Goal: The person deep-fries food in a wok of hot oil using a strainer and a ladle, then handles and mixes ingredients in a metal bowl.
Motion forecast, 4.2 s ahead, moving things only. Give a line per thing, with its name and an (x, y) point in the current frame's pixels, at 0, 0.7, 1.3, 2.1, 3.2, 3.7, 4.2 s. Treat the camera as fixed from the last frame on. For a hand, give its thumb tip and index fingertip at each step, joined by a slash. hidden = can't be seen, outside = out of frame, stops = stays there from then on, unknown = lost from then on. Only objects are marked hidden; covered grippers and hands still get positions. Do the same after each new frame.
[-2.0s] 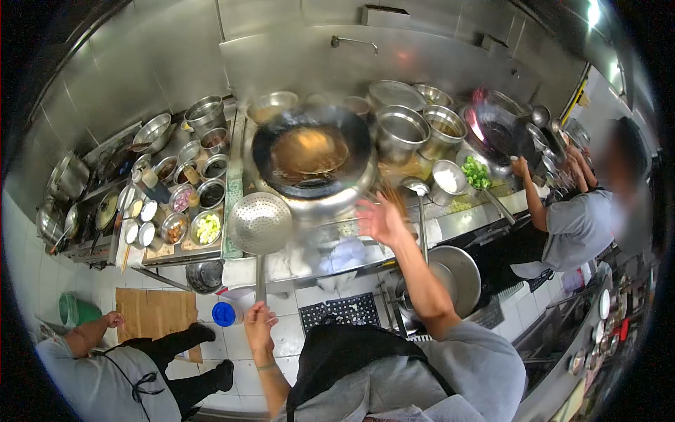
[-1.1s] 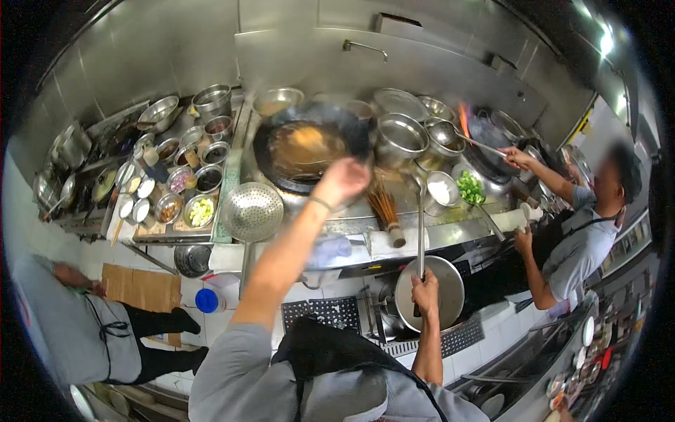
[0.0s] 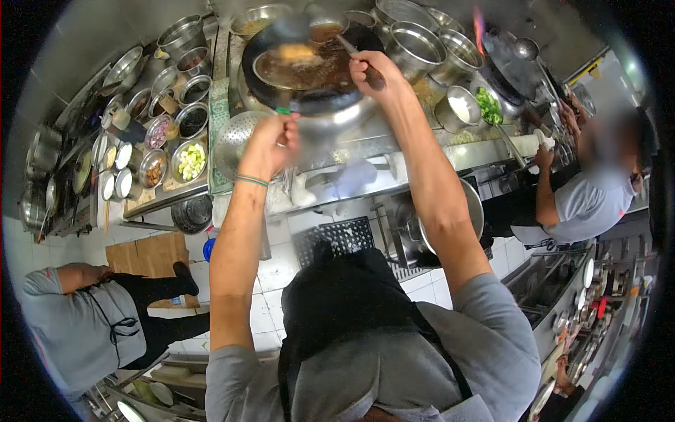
long-handled metal ladle: (345, 44) (342, 62) (358, 54) (332, 46) (342, 57) (328, 39) (348, 70)
mesh strainer with green handle: (288, 71) (284, 69) (286, 71) (284, 70) (282, 73) (283, 72) (273, 72)
golden piece of fried food: (295, 52) (291, 53) (295, 53) (295, 55) (289, 56) (291, 54) (280, 55)
left hand: (292, 119)/(299, 117) (292, 118)/(293, 121) (286, 119)/(292, 118) (288, 124)/(290, 127) (295, 122)/(294, 125) (294, 124)/(295, 125) (301, 132)/(306, 132)
right hand: (353, 55)/(358, 58) (350, 77)/(351, 83) (363, 89)/(365, 87) (348, 63)/(351, 65) (362, 72)/(365, 76) (347, 79)/(346, 83) (359, 93)/(361, 97)

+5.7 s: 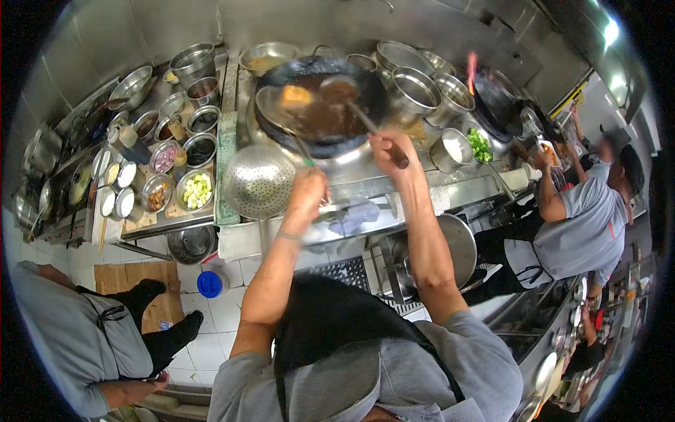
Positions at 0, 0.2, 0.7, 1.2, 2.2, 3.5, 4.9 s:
long-handled metal ladle: (360, 113) (350, 103) (338, 92) (359, 117) (366, 105) (363, 110) (367, 113)
right hand: (380, 130)/(377, 133) (372, 122)/(368, 124) (351, 129)/(351, 132) (374, 139)/(374, 143) (367, 146)/(367, 147) (366, 147)/(364, 148) (383, 144)/(384, 148)

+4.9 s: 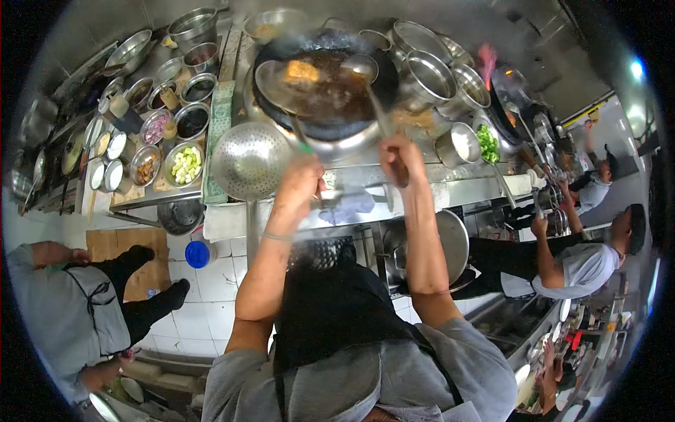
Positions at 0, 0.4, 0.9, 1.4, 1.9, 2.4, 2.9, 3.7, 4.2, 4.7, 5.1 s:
long-handled metal ladle: (374, 101) (380, 84) (398, 98) (378, 104) (372, 99) (376, 102) (381, 113) (380, 94) (378, 79) (392, 106) (387, 92)
mesh strainer with green handle: (289, 89) (299, 88) (309, 87) (305, 87) (305, 87) (305, 87) (316, 87) (292, 90) (292, 89) (295, 87) (301, 88)
golden piece of fried food: (302, 72) (315, 72) (325, 71) (306, 72) (306, 72) (306, 72) (322, 75) (306, 76) (312, 73) (314, 71) (323, 72)
left hand: (319, 162)/(320, 155) (326, 159)/(326, 155) (318, 153)/(324, 156) (187, 136)/(174, 135) (160, 129)/(152, 125) (194, 123)/(196, 126) (299, 128)/(307, 135) (304, 153)/(308, 151) (305, 152)/(308, 148) (308, 148)/(311, 146) (310, 143)/(312, 142)
right hand: (387, 137)/(388, 142) (396, 120)/(396, 125) (409, 155)/(402, 134) (387, 179)/(392, 159) (378, 177)/(382, 158) (381, 180)/(387, 163) (392, 182)/(394, 165) (396, 116)/(396, 120) (378, 124)/(377, 125) (396, 129)/(399, 133) (387, 117)/(389, 121)

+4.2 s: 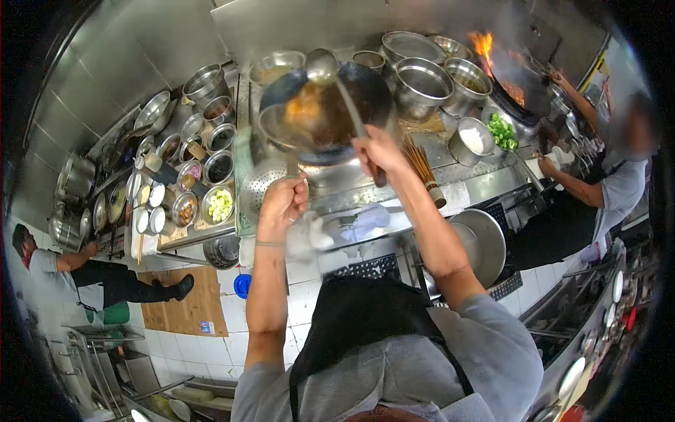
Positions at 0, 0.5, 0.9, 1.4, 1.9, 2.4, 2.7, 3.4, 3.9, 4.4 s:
long-handled metal ladle: (347, 101) (370, 121) (359, 110) (372, 102) (362, 112) (341, 98) (365, 99) (354, 106) (353, 91) (373, 123)
mesh strainer with green handle: (292, 127) (294, 124) (300, 124) (298, 123) (296, 122) (300, 122) (298, 121) (298, 120) (300, 119) (334, 106)
golden piece of fried food: (303, 109) (305, 107) (313, 106) (308, 103) (306, 105) (310, 103) (307, 101) (307, 102) (307, 97) (347, 88)
left hand: (300, 178)/(305, 175) (305, 175)/(308, 173) (305, 170)/(308, 169) (304, 175)/(308, 172) (305, 174)/(308, 172) (299, 170)/(301, 174) (304, 178)/(307, 180) (305, 182)/(309, 186) (302, 185)/(306, 188) (319, 181)/(327, 181)
right hand: (357, 141)/(358, 142) (380, 140)/(383, 144) (365, 132)/(368, 135) (374, 148)/(375, 139) (373, 128)/(380, 135) (351, 136)/(352, 133) (375, 148)/(375, 133) (370, 138)/(375, 142) (375, 157)/(376, 138) (397, 163)/(395, 166)

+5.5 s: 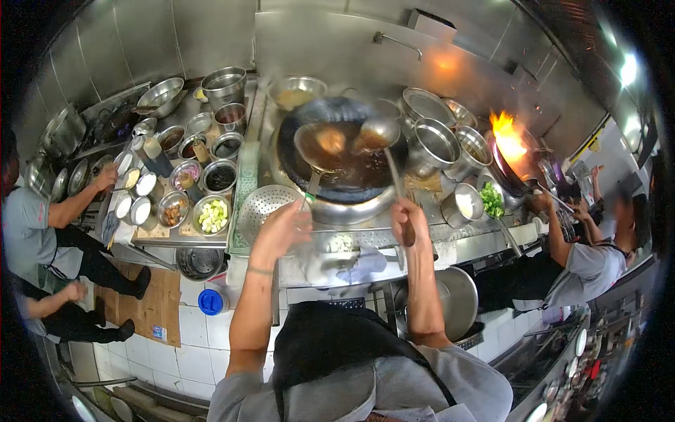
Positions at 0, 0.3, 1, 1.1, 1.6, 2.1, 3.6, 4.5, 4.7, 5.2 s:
long-handled metal ladle: (390, 164) (378, 152) (379, 176) (378, 176) (364, 154) (385, 166) (402, 176) (380, 148) (393, 167) (384, 170)
left hand: (296, 202)/(304, 208) (274, 265)/(283, 258) (208, 278)/(212, 271) (207, 275)/(213, 268) (205, 274)/(210, 267) (205, 273)/(210, 266) (273, 322)/(271, 313) (269, 275)/(271, 268) (262, 260)/(265, 254) (305, 187)/(315, 200)
right hand: (401, 198)/(402, 205) (393, 192)/(395, 197) (384, 214)/(378, 213) (390, 211)/(381, 208) (375, 191)/(366, 187) (370, 213)/(370, 204) (411, 210)/(409, 212) (384, 196)/(383, 181) (392, 210)/(390, 198) (395, 202)/(398, 207)

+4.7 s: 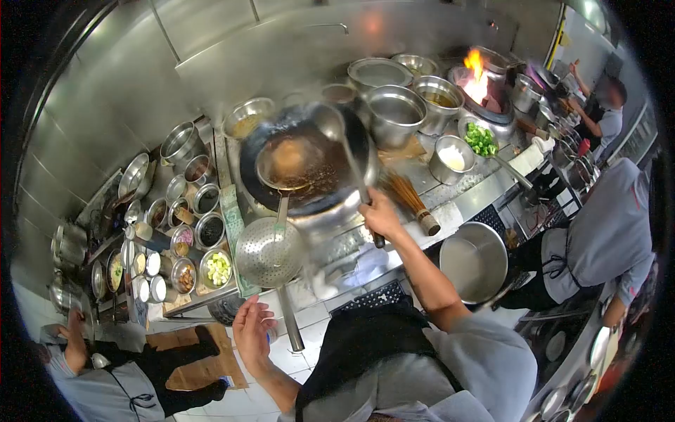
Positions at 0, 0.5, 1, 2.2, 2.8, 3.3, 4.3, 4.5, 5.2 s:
long-handled metal ladle: (351, 160) (340, 169) (335, 160) (332, 158) (440, 200) (431, 211) stops
left hand: (253, 307)/(256, 298) (269, 222)/(283, 229) (275, 238)/(282, 242) (257, 235)/(271, 235) (303, 285)/(315, 279) (370, 303)/(371, 295) (353, 295)/(343, 289) (327, 283)/(321, 276) (273, 253)/(274, 240)
right hand: (362, 207)/(358, 195) (358, 201)/(363, 206) (350, 211)/(347, 203) (359, 221)/(356, 199) (461, 248)/(461, 232) (409, 271)/(410, 262) (407, 272)/(407, 270) (407, 293)/(407, 289) (457, 263)/(461, 255)

